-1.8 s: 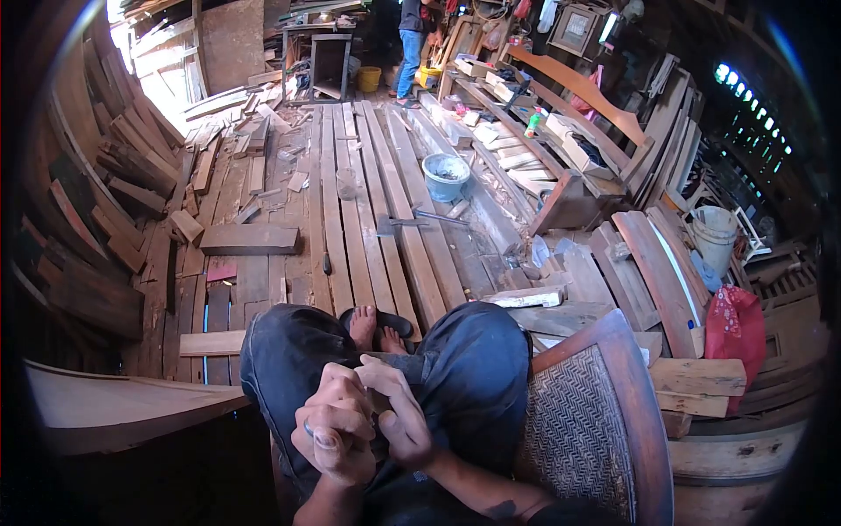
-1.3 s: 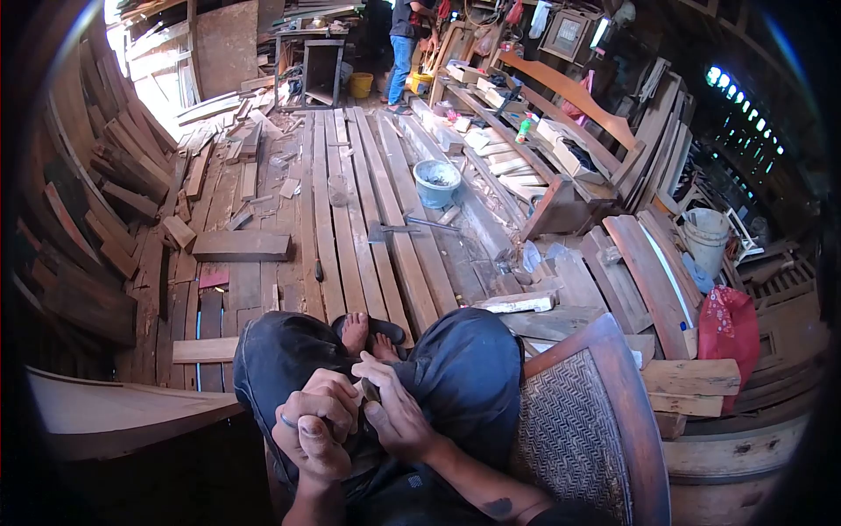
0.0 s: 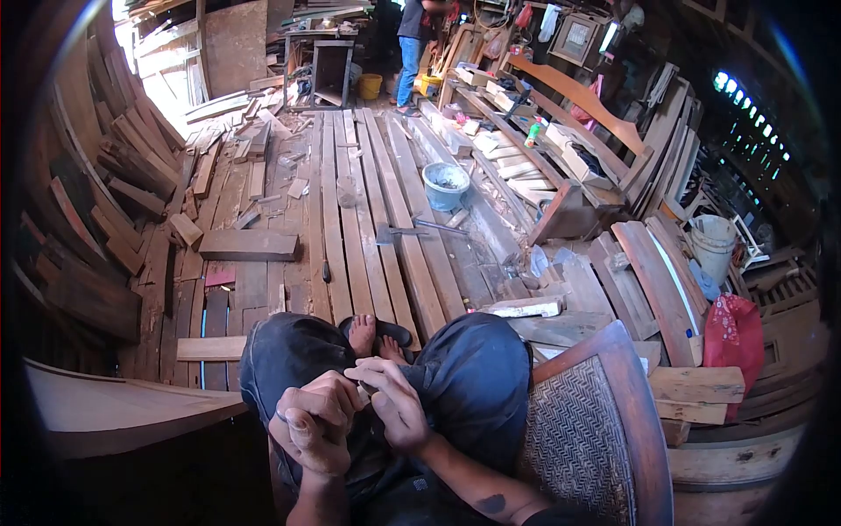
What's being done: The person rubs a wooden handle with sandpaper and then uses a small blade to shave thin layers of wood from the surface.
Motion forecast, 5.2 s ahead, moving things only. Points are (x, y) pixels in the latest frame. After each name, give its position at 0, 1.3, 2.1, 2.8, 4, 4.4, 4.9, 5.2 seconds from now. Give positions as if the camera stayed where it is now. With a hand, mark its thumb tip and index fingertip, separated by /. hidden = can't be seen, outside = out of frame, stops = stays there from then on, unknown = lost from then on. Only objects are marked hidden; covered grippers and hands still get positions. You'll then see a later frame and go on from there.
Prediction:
wooden handle: (361, 392) (338, 403) (354, 392) (366, 383) (362, 396) (364, 398) stops
small piece of sandpaper: (368, 387) (368, 387) (345, 399) (368, 390) (378, 377) (374, 386) (380, 388) (372, 393)
left hand: (292, 422)/(330, 419) (308, 391)/(344, 348) (280, 365)/(312, 326) (291, 381)/(327, 346) (294, 393)/(319, 371) (333, 402)/(327, 353) (339, 405)/(345, 360) (348, 406)/(356, 356)
right hand: (374, 399)/(354, 374) (372, 394)/(350, 365) (349, 403)/(338, 364) (368, 398)/(357, 368) (375, 394)/(367, 370) (379, 395)/(362, 374) (382, 394)/(365, 373) (376, 401)/(356, 377)

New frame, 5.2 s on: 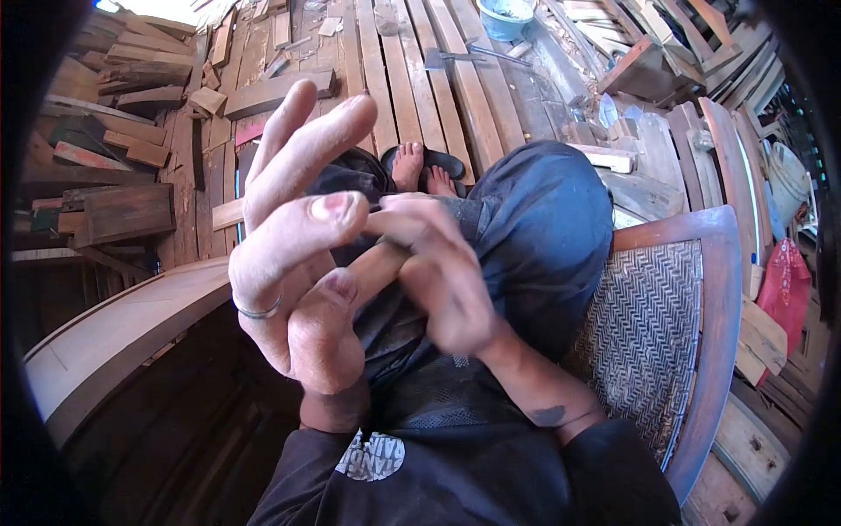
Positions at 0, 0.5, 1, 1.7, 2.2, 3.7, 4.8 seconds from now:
wooden handle: (373, 271) (379, 262) (372, 288) (399, 294) (410, 273) (373, 278) (369, 257)
small piece of sandpaper: (398, 246) (419, 230) (389, 280) (390, 291) (419, 227) (386, 280) (380, 294)
left hand: (343, 281)/(333, 176) (357, 282)/(374, 161) (357, 288)/(351, 166) (386, 318)/(342, 230) (360, 296)/(324, 224) (213, 266)/(260, 192) (187, 298)/(270, 294)
right hand: (405, 261)/(375, 220) (431, 239)/(401, 208) (394, 294)/(351, 240) (409, 293)/(369, 240) (434, 240)/(409, 213) (391, 294)/(377, 243) (371, 323)/(359, 244)

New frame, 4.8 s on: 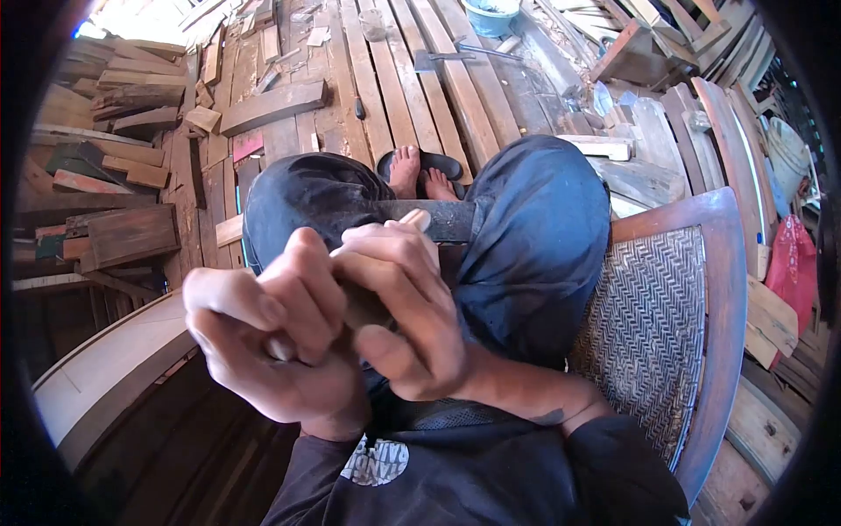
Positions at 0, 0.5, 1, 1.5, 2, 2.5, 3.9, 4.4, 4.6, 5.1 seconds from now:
wooden handle: (344, 274) (331, 270) (298, 295) (302, 295) (325, 289) (296, 303) (286, 310) (287, 301) (277, 305) (279, 307)
small piece of sandpaper: (364, 306) (387, 228) (345, 260) (347, 269) (377, 225) (338, 287) (326, 291) (359, 236) (309, 283) (338, 266)
left hand: (179, 323)/(252, 315) (167, 261)/(217, 231) (214, 264)/(181, 195) (217, 268)/(196, 283) (224, 272)/(214, 296) (219, 264)/(197, 286) (193, 335)/(143, 263) (174, 328)/(158, 275) (172, 318)/(165, 265) (174, 306)/(179, 274)
right hand: (357, 336)/(342, 259) (390, 234)/(378, 215) (356, 273)/(336, 236) (349, 284)/(336, 238) (390, 228)/(376, 211) (351, 291)/(332, 244) (333, 298)/(322, 257) (354, 257)/(345, 228) (315, 301)/(298, 260) (330, 289)/(329, 231)

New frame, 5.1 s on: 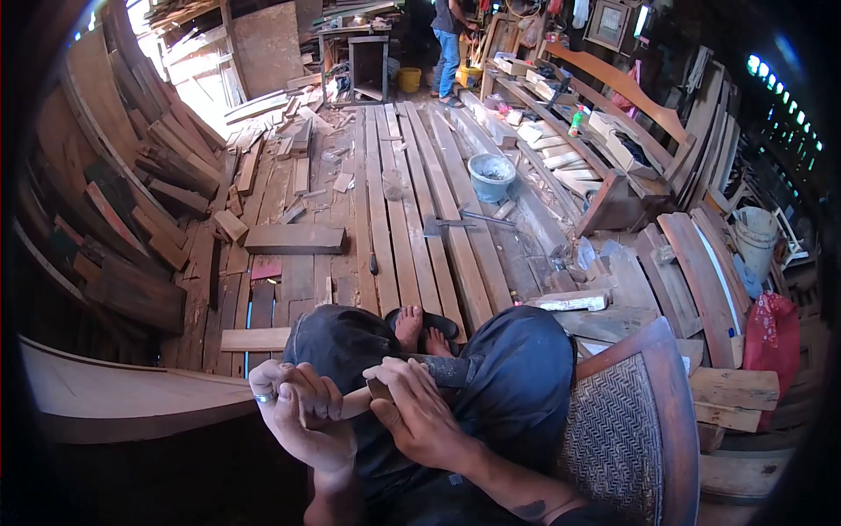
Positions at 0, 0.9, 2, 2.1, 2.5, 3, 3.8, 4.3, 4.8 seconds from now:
wooden handle: (353, 402) (377, 401) (378, 400) (378, 399) (384, 384) (383, 387) (381, 391) (375, 395) (373, 390)
small piece of sandpaper: (378, 389) (388, 398) (392, 395) (386, 394) (403, 378) (411, 380) (409, 381) (395, 393) (379, 407)
left hand: (276, 385)/(280, 366) (317, 370)/(308, 362) (325, 354)/(312, 349) (333, 354)/(319, 347) (355, 326)/(362, 320) (317, 335)/(359, 337) (302, 354)/(342, 350) (268, 359)/(299, 348) (276, 364)/(310, 352)
right hand: (373, 403)/(373, 367) (383, 409)/(373, 377) (392, 401)/(376, 376) (392, 398)/(374, 375) (403, 381)/(384, 363) (410, 381)/(395, 366) (407, 380)/(390, 361) (406, 379)/(387, 362) (392, 401)/(365, 379)

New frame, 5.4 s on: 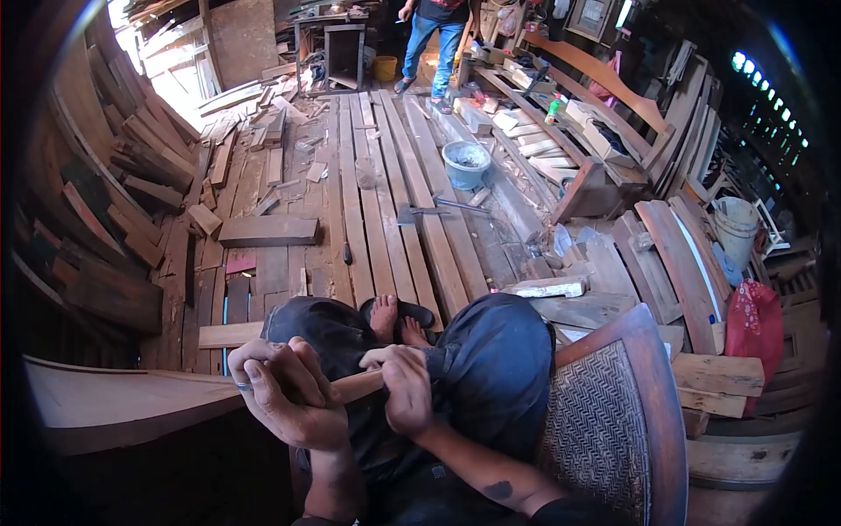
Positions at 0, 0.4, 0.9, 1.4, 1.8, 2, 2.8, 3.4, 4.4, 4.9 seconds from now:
wooden handle: (352, 387) (366, 390) (369, 391) (371, 392) (360, 399) (362, 399) (354, 392) (353, 397) (351, 397) (355, 391)
small piece of sandpaper: (382, 370) (381, 372) (376, 393) (389, 372) (381, 384) (378, 386) (384, 373) (378, 379) (358, 385) (395, 359)
left hand: (237, 356)/(270, 349) (263, 372)/(294, 361) (305, 398)/(319, 371) (280, 402)/(267, 375) (277, 413)/(287, 379) (282, 421)/(289, 388) (258, 403)/(274, 375) (250, 403)/(263, 381) (245, 390)/(267, 364) (245, 392)/(268, 371)
right hand: (387, 367)/(370, 360) (383, 374)/(367, 370) (382, 381)/(361, 381) (389, 380)/(373, 376) (390, 375)/(374, 378) (381, 393)/(368, 382) (389, 368)/(377, 375) (381, 385)/(372, 377) (359, 382)/(346, 381) (404, 355)/(385, 351)

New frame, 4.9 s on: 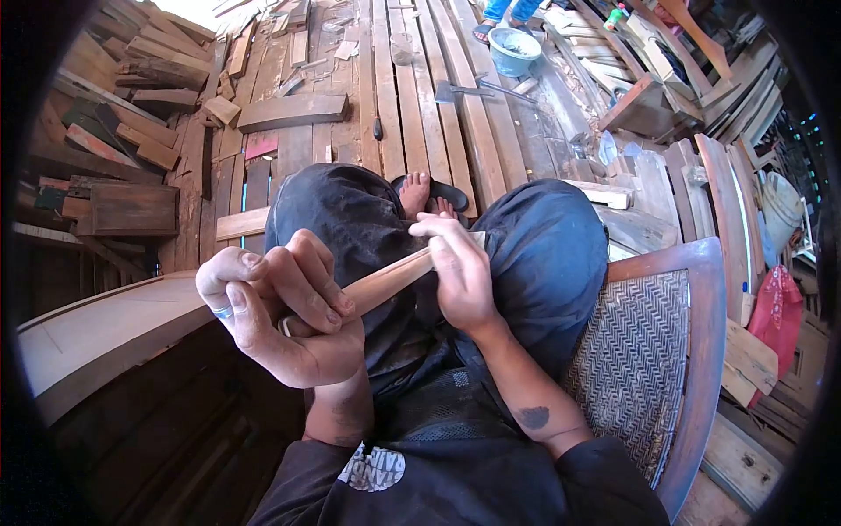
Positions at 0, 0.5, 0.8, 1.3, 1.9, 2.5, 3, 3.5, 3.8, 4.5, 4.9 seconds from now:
wooden handle: (378, 285) (395, 277) (399, 285) (426, 284) (417, 286) (408, 300) (423, 287) (417, 305) (397, 302) (378, 323) (409, 297)
small piece of sandpaper: (431, 242) (455, 234) (453, 239) (460, 239) (450, 237) (413, 276) (433, 268) (406, 302) (399, 304) (381, 307) (409, 286)
left hand: (218, 294)/(251, 259) (245, 278)/(281, 249) (250, 290)/(287, 259) (285, 295)/(329, 266) (291, 284)/(327, 259) (295, 286)/(334, 279) (297, 296)/(342, 285) (290, 341)/(320, 281) (272, 329)/(288, 286) (280, 365)/(306, 327) (299, 323)/(327, 294)
right hand: (443, 238)/(419, 230) (459, 234)/(456, 212) (464, 233)/(454, 235) (464, 238)/(445, 227) (457, 240)/(450, 226) (430, 279)/(397, 255) (430, 268)/(406, 250) (424, 295)/(393, 281) (409, 286)/(388, 281) (392, 303)/(373, 289) (423, 278)/(394, 267)

